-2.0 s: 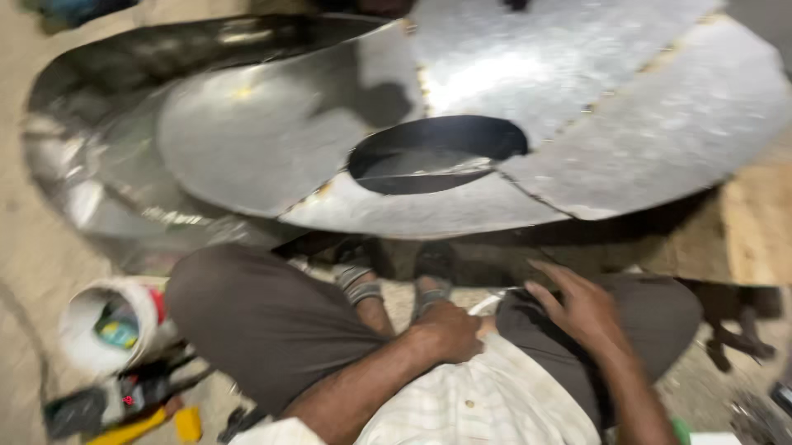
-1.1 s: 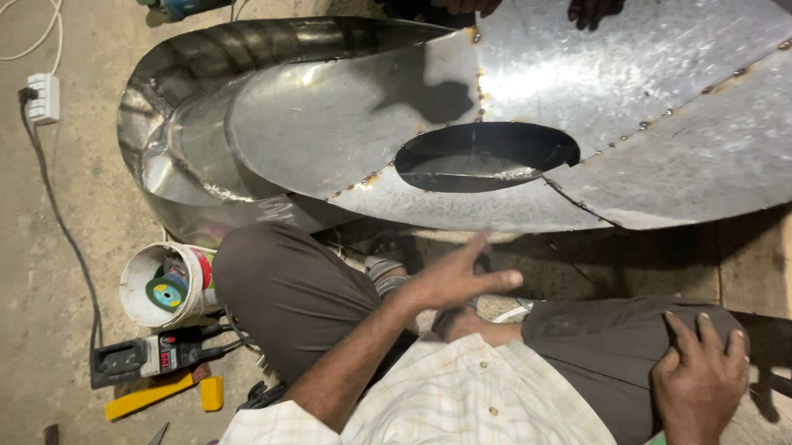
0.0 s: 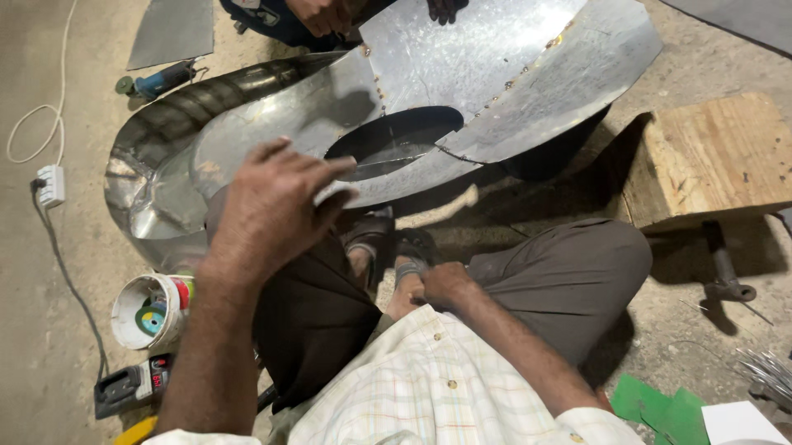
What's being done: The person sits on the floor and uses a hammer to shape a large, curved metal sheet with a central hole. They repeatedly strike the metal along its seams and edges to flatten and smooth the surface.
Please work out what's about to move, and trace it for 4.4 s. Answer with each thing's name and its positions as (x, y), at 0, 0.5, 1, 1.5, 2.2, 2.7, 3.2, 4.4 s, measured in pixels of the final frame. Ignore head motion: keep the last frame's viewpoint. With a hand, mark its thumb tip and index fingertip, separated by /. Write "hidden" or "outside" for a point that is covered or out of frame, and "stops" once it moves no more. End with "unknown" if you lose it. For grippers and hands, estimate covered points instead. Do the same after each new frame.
curved metal sheet with oval hole: (427, 109) (427, 109) (427, 109) (427, 109) (427, 109) (427, 109) (421, 133) (490, 139)
wooden block: (712, 161) (712, 161) (712, 161) (716, 168) (676, 201) (660, 188) stops
short steel bar with ring end: (721, 262) (721, 262) (721, 262) (728, 236) (613, 280) hidden hidden hidden
left hand: (356, 201)/(353, 162) (369, 234)/(354, 189) (357, 180)/(355, 150) (327, 194)/(321, 167) (342, 173)/(337, 143) (204, 96)/(204, 96) (197, 164)/(183, 179) (269, 95)/(277, 103)
right hand: (411, 298)/(428, 287) (418, 311)/(424, 306) outside (700, 238)/(729, 233) (601, 284)/(624, 278) (702, 208)/(677, 209) (589, 156)/(586, 160) outside

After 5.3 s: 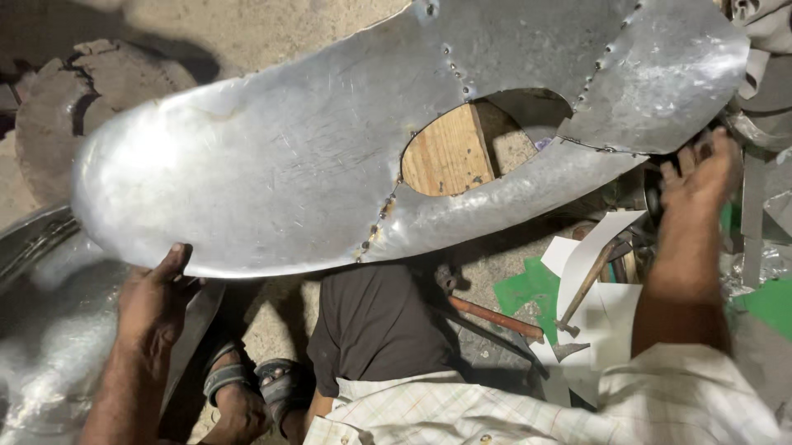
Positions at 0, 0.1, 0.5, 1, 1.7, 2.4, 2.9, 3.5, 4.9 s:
curved metal sheet with oval hole: (402, 142) (399, 138) (400, 123) (411, 142) (395, 114) (376, 82) (397, 94) (408, 72) (412, 59)
hammer with orange handle: (493, 318) (493, 318) (493, 318) (493, 318) (493, 318) (514, 326) (544, 301) (474, 204) (468, 199)
left hand: (181, 248)/(171, 237) (174, 249)/(170, 243) (108, 187)/(91, 193) (101, 177)/(135, 189) unknown
right hand: (715, 125)/(729, 127) (664, 176)/(685, 166) (528, 213)/(558, 191) (553, 189)/(569, 167) (496, 294)/(499, 283) (533, 346)/(534, 343) (554, 349)/(550, 350) (472, 240)/(472, 240) (454, 228)/(458, 232)

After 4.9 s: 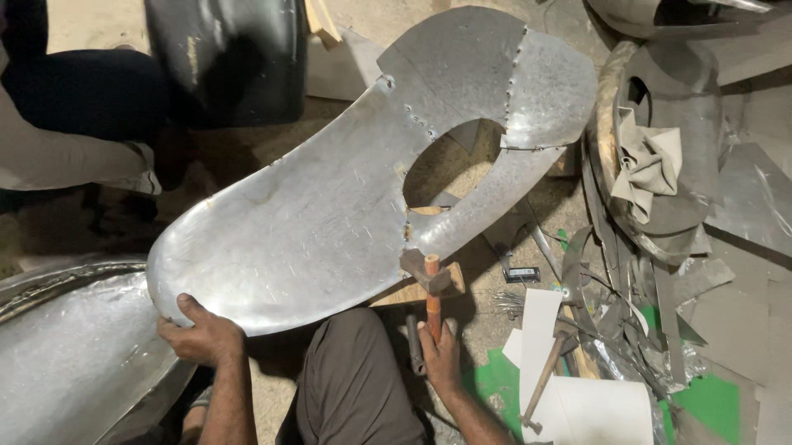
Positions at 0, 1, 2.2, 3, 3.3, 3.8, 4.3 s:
curved metal sheet with oval hole: (390, 179) (380, 182) (394, 160) stops

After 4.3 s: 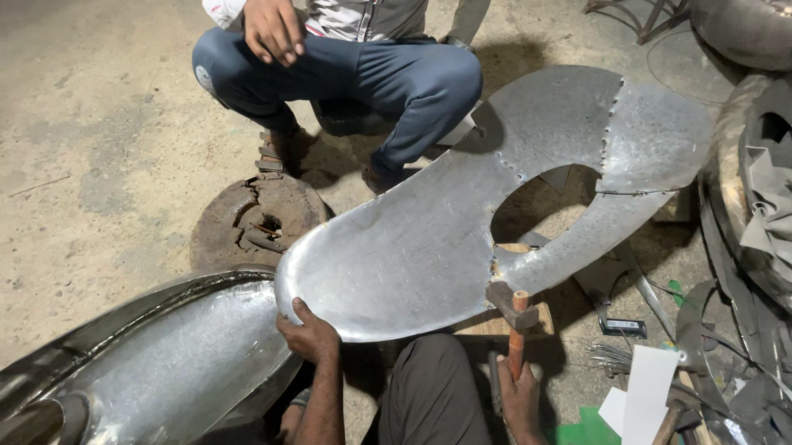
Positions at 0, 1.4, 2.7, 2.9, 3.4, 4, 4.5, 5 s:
curved metal sheet with oval hole: (486, 204) (487, 202) (486, 201) (486, 200) (486, 201) (485, 201) (484, 222) (484, 209)

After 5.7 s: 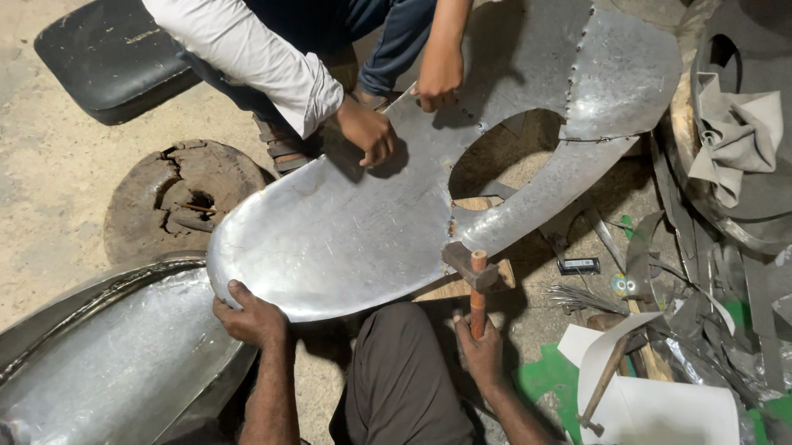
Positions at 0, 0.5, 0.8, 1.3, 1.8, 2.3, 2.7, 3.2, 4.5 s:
curved metal sheet with oval hole: (439, 161) (438, 175) (439, 174) (443, 170) (452, 153) (457, 157) (445, 178) (441, 187) (417, 221)
hammer with orange handle: (476, 292) (482, 283) (480, 281) (475, 291) (474, 291) (472, 273) (470, 302) (492, 294) (486, 242)
left hand: (227, 281)/(217, 294) (220, 280)/(213, 288) (217, 271)/(206, 283) (224, 278)/(212, 286) (227, 253)/(187, 258) (212, 203)/(180, 209) (229, 268)/(193, 285) (233, 264)/(199, 280) (356, 300)/(338, 276)
right hand: (455, 317)/(461, 322) (467, 319)/(471, 324) (467, 317)/(470, 323) (458, 319)/(464, 321) (455, 312)/(463, 315) (454, 299)/(458, 310) (457, 324)/(465, 322) (482, 329)/(487, 336) (509, 284)/(524, 267)

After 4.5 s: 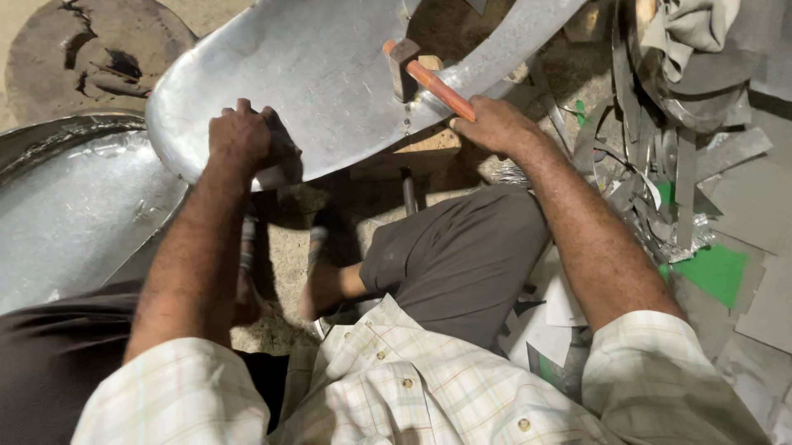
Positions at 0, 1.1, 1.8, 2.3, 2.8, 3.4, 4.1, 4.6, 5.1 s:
curved metal sheet with oval hole: (359, 56) (384, 41) (396, 17) outside (390, 10) (376, 45) stops
hammer with orange handle: (431, 84) (429, 124) (383, 152) (428, 132) (442, 135) (674, 119) (676, 156) (679, 69) (490, 57)
left hand: (298, 142)/(277, 120) (258, 96)/(192, 28) (279, 40)/(236, 45) (297, 22)/(255, 14) (297, 36)/(258, 28) (294, 50)/(254, 41) (291, 53)/(244, 41) stops
right hand: (451, 126)/(468, 114) (417, 163)/(432, 165) (375, 179)/(388, 190) (412, 158)/(410, 169) (434, 180)/(431, 195) (586, 111)/(601, 102) (595, 160)/(582, 127) (573, 112)/(554, 117) (499, 140)/(484, 158)

